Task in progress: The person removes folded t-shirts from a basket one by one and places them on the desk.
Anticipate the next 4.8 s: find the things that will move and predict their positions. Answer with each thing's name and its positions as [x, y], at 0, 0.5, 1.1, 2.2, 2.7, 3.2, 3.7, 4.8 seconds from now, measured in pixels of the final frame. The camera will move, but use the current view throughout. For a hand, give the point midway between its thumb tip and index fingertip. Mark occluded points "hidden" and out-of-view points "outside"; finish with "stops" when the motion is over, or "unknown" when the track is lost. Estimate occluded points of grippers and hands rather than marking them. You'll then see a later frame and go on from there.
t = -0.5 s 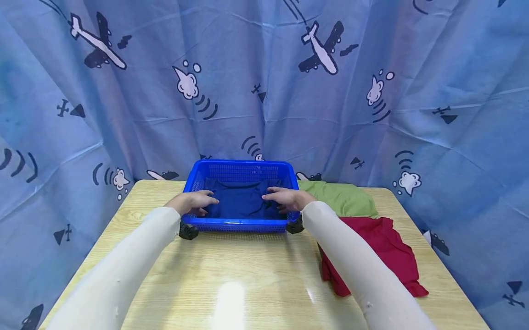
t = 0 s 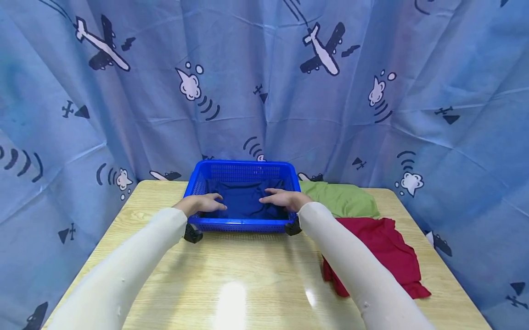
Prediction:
folded navy blue t-shirt: [245, 202] [245, 202] [243, 201] [244, 202] [243, 198] [244, 194] [242, 187] [254, 195]
left hand: [233, 202] [235, 206] [232, 207] [228, 201] [227, 189] [224, 186] [223, 180] [227, 187]
right hand: [272, 194] [271, 200] [273, 201] [273, 196] [274, 185] [278, 180] [282, 170] [300, 180]

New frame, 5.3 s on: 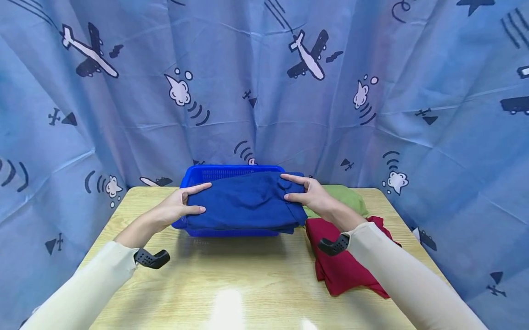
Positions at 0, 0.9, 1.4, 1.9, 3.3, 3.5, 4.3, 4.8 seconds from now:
folded navy blue t-shirt: [246, 202] [250, 214] [252, 230] [256, 248] [265, 268] [262, 267] [261, 260] [261, 265]
left hand: [219, 196] [219, 207] [219, 220] [223, 240] [233, 263] stops
right hand: [291, 185] [296, 197] [302, 211] [307, 232] [308, 251] [305, 251] [304, 247] [307, 255]

